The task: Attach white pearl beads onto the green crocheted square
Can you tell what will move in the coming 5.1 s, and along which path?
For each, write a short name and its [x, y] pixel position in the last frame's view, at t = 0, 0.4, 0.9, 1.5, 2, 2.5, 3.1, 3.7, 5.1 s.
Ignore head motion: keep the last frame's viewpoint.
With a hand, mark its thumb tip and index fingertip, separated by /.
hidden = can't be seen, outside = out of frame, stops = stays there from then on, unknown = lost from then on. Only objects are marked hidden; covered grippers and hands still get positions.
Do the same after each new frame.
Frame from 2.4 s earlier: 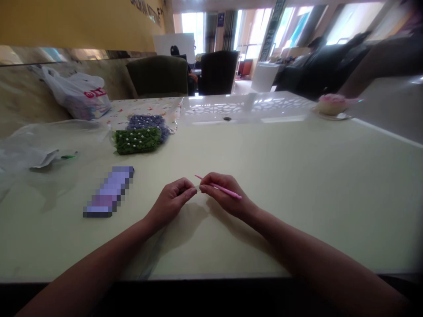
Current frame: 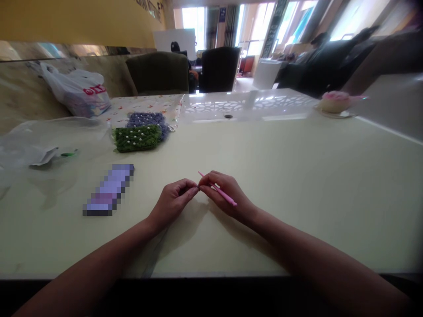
pink crochet hook: [218, 189] [217, 193] [219, 191] [213, 198] [208, 193] [212, 191] [206, 196] [220, 191] [214, 203]
left hand: [199, 189]/[200, 191] [199, 190]/[199, 194] [199, 192]/[196, 200] [200, 191]/[200, 196] [197, 186]/[200, 191] [197, 186]/[199, 191] [197, 190]/[200, 195] [198, 188]/[200, 191] [202, 197]/[202, 206]
right hand: [203, 187]/[202, 191] [203, 189]/[204, 194] [202, 192]/[203, 197] [209, 187]/[206, 195] [209, 183]/[202, 187] [207, 187]/[202, 189] [209, 188]/[200, 190] [202, 188]/[198, 191] [210, 195]/[213, 198]

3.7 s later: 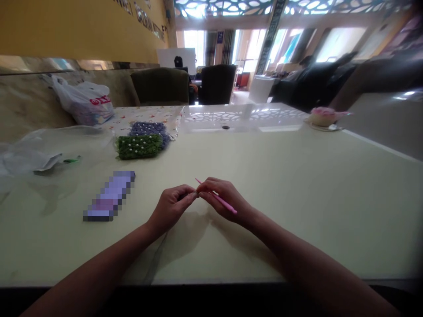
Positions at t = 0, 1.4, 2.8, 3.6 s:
pink crochet hook: [217, 197] [212, 210] hidden [222, 180]
sheer gray-green ribbon: [163, 244] [160, 247] [156, 243] [154, 241]
left hand: [197, 195]/[199, 197] [201, 203]/[201, 212] [185, 184]/[184, 188] [187, 183]/[187, 188]
right hand: [201, 194]/[197, 197] [208, 202]/[211, 205] unknown

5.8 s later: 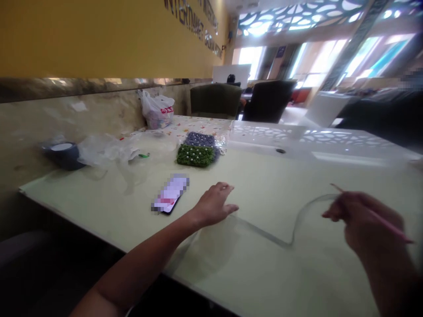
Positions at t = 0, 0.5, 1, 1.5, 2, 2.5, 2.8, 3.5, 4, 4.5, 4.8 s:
pink crochet hook: [371, 214] [392, 224] [392, 230] [303, 222] [266, 221] [272, 221] [260, 234] [268, 228] [278, 219] [270, 234] [261, 236]
sheer gray-green ribbon: [281, 241] [272, 254] [271, 261] [227, 248] [210, 246] [212, 244] [214, 249] [232, 259] [239, 265] [257, 276] [255, 279]
left hand: [241, 206]/[238, 192] [249, 230]/[250, 211] [259, 255]/[264, 260] [267, 209]/[263, 222] [253, 215]/[250, 224] [242, 208]/[247, 215] [251, 210]/[254, 215] [253, 220]/[252, 234] [249, 210]/[245, 220] [253, 211]/[248, 218] [254, 214]/[251, 221]
right hand: [339, 196]/[339, 206] [364, 198]/[354, 211] [354, 204]/[346, 217] [278, 208]/[286, 223] [253, 214]/[252, 214] [259, 215]/[263, 223] [250, 224]/[255, 234] [253, 223]/[243, 211] [265, 212]/[265, 221] [256, 223]/[244, 207] [255, 234]/[243, 208]

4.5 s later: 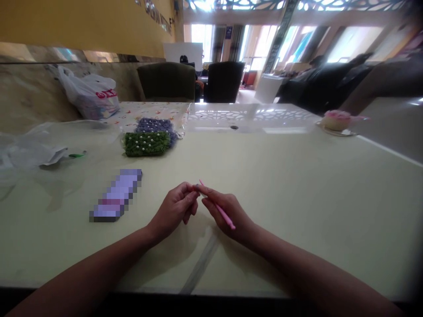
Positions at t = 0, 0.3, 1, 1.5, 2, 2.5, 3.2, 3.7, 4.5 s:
pink crochet hook: [218, 207] [213, 211] [211, 213] [206, 213] [221, 201] [221, 196] [216, 197] [216, 197] [223, 195]
sheer gray-green ribbon: [207, 252] [207, 255] [209, 256] [207, 258] [210, 252] [210, 249] [191, 246] [186, 247] [183, 249]
left hand: [200, 190]/[199, 198] [202, 192]/[202, 200] [203, 194]/[206, 196] [203, 194]/[203, 200] [197, 189]/[201, 194] [205, 199]/[202, 209] [204, 199]/[201, 203] [204, 202]/[207, 204] [204, 194]/[197, 203]
right hand: [205, 201]/[194, 188] [208, 211]/[195, 189] [200, 210]/[195, 188] [194, 212]/[192, 189] [204, 197]/[206, 202] [205, 196]/[209, 202] [203, 199]/[203, 200] [205, 199]/[205, 200] [212, 196]/[213, 199]

